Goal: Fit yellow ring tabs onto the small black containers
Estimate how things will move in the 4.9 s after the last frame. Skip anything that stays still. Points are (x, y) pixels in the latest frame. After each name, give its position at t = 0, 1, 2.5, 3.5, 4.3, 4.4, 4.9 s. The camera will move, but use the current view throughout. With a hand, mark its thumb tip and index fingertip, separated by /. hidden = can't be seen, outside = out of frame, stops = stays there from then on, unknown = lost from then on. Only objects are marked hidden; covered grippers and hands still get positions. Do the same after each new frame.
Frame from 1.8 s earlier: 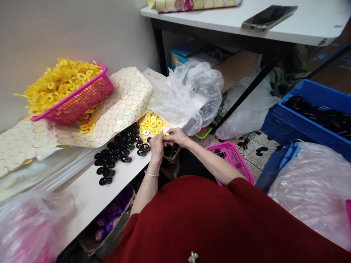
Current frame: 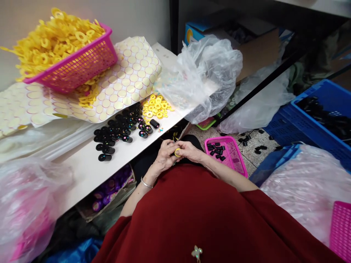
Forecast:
small black container: (177, 154) (127, 149) (128, 145) stops
yellow ring tab: (178, 152) (127, 145) (125, 143) stops
small black container: (155, 123) (152, 125) (158, 140) (160, 140) (159, 142) (159, 143) (155, 146)
left hand: (182, 154)/(183, 152) (132, 146)/(126, 142) (144, 148)/(136, 141) (167, 139)/(161, 130) (165, 143)/(163, 137) (165, 144)/(163, 137) (164, 144)/(161, 139)
right hand: (175, 153)/(173, 149) (156, 129)/(155, 125) (162, 142)/(158, 141) (155, 123)/(154, 129) (160, 127)/(159, 128) (159, 130)/(159, 132) (150, 141)/(149, 135)

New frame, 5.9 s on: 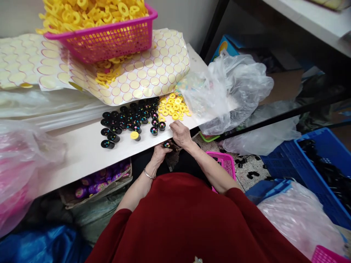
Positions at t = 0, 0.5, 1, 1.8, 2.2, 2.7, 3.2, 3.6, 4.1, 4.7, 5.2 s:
small black container: (166, 145) (167, 145) (172, 149) (176, 126) (175, 136) (149, 140) (155, 131) (155, 134) (154, 138) stops
yellow ring tab: hidden hidden hidden hidden (185, 125) (152, 135) (167, 129) (169, 129) (155, 134) stops
left hand: (172, 149)/(170, 141) (173, 150)/(171, 142) (180, 153)/(179, 146) (181, 128)/(177, 122) (179, 138)/(175, 131) (156, 140)/(152, 138) (160, 133)/(156, 128) (161, 138)/(156, 129) (147, 138)/(148, 137) (154, 129)/(154, 134) (155, 128)/(155, 134)
right hand: (172, 128)/(168, 128) (171, 124)/(169, 127) (176, 143)/(174, 145) (181, 112)/(180, 116) (184, 126)/(181, 124) (153, 135)/(151, 138) (168, 129)/(164, 130) (171, 131)/(170, 131) (154, 137)/(153, 134) (156, 131)/(155, 131) (156, 127)/(157, 133)

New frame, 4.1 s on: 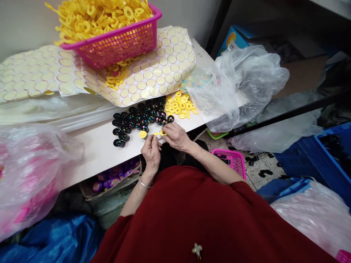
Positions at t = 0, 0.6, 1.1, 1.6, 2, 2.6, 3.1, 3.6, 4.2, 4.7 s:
small black container: (162, 137) (163, 136) (164, 135) (163, 135) (168, 142) (184, 155) (188, 160) (191, 164) (186, 161) (186, 158)
yellow ring tab: (162, 132) (163, 133) (164, 133) (162, 132) (169, 139) (185, 152) (188, 158) (191, 162) (186, 159) (186, 155)
left hand: (155, 136)/(156, 135) (161, 128)/(161, 132) (162, 126)/(163, 132) (167, 131)/(165, 132) (175, 144)/(165, 134) (188, 158)/(187, 147) (191, 165)/(190, 156) (193, 170)/(193, 162) (187, 166)/(189, 157) (182, 160)/(182, 149)
right hand: (162, 135)/(160, 132) (164, 129)/(162, 129) (163, 126)/(164, 131) (165, 127)/(164, 131) (172, 136)/(173, 134) (185, 141)/(180, 146) (189, 165)/(183, 158) (192, 171)/(187, 165) (184, 162)/(176, 158) (184, 163)/(178, 148)

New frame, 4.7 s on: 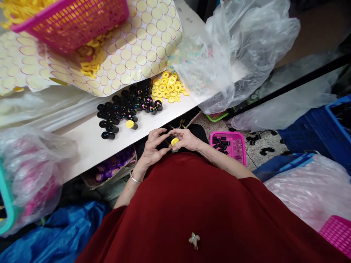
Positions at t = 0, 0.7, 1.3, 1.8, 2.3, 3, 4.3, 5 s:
small black container: (133, 126) (133, 126) (133, 126) (131, 127) (172, 124) hidden hidden hidden
yellow ring tab: (130, 124) (130, 124) (130, 124) (128, 125) (172, 121) hidden hidden hidden
small black container: (175, 145) (173, 146) (177, 151) (179, 130) hidden hidden hidden hidden
yellow ring tab: (175, 142) (173, 144) (177, 149) (179, 127) hidden hidden hidden hidden
small black container: (152, 109) (152, 109) (152, 109) (152, 109) (152, 109) (152, 109) (157, 114) (154, 117)
left hand: (171, 147)/(170, 136) (176, 151)/(178, 140) (181, 158)/(182, 148) (135, 128)/(122, 125) (175, 123)/(172, 121) (150, 116)/(149, 116) (163, 117)/(157, 112) (155, 118)/(152, 113)
right hand: (173, 150)/(167, 135) (175, 144)/(167, 142) (174, 154)/(169, 146) (176, 129)/(178, 123) (185, 114)/(186, 112) (168, 113)/(168, 105) (169, 103)/(170, 103) (177, 100)/(174, 101)

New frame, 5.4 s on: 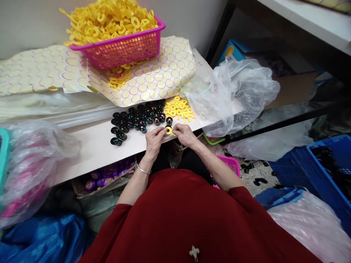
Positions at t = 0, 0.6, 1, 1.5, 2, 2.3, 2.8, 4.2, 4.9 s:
small black container: (169, 133) (168, 131) (170, 129) (171, 127) (170, 128) (171, 132) (185, 144) (186, 144) hidden
yellow ring tab: (169, 130) (168, 128) (169, 127) (169, 127) (169, 128) (169, 129) (182, 141) (185, 142) hidden
small black container: (169, 121) (169, 121) (169, 121) (169, 121) (169, 121) (169, 121) (169, 121) (169, 121) (176, 124)
left hand: (166, 128)/(166, 128) (168, 126)/(167, 127) (169, 123)/(168, 127) (169, 121)/(169, 127) (167, 122)/(169, 127) (175, 133)/(171, 128) (185, 145)/(183, 141) (171, 129)/(169, 126) (179, 128)/(174, 127)
right hand: (173, 131)/(174, 134) (171, 128)/(173, 129) (171, 125)/(173, 128) (170, 123)/(171, 127) (170, 122)/(171, 129) (173, 121)/(172, 128) (182, 146)/(175, 135) (179, 143)/(185, 139) (187, 115)/(185, 114)

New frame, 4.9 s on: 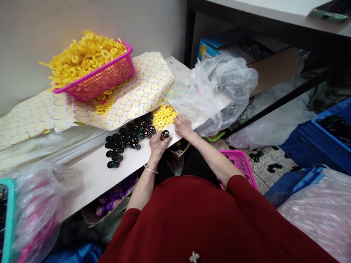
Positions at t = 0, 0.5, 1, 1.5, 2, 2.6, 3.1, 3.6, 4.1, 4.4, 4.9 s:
small black container: (165, 134) (165, 135) (165, 135) (165, 135) (165, 135) (165, 135) (166, 135) (165, 135) (166, 136) (166, 137) (170, 141)
yellow ring tab: hidden hidden hidden (171, 126) (168, 133) (166, 133) (166, 133) (166, 133) (166, 134) (166, 135) (170, 139)
left hand: (170, 137)/(165, 137) (159, 138)/(159, 133) (157, 137)/(158, 133) (157, 138)/(158, 133) (162, 133)/(159, 129) (164, 129)/(159, 129) (164, 129)/(160, 129) (165, 129)/(161, 129) (165, 129)/(163, 134) (164, 128)/(164, 135) (176, 142)/(172, 136)
right hand: (174, 123)/(173, 122) (177, 121)/(175, 121) (176, 122)/(172, 119) (174, 122)/(169, 118) (168, 131)/(167, 129) (164, 137)/(164, 131) (166, 135)/(165, 134) (164, 135)/(165, 135) (164, 127)/(165, 132) (163, 126)/(166, 132) (175, 133)/(173, 139)

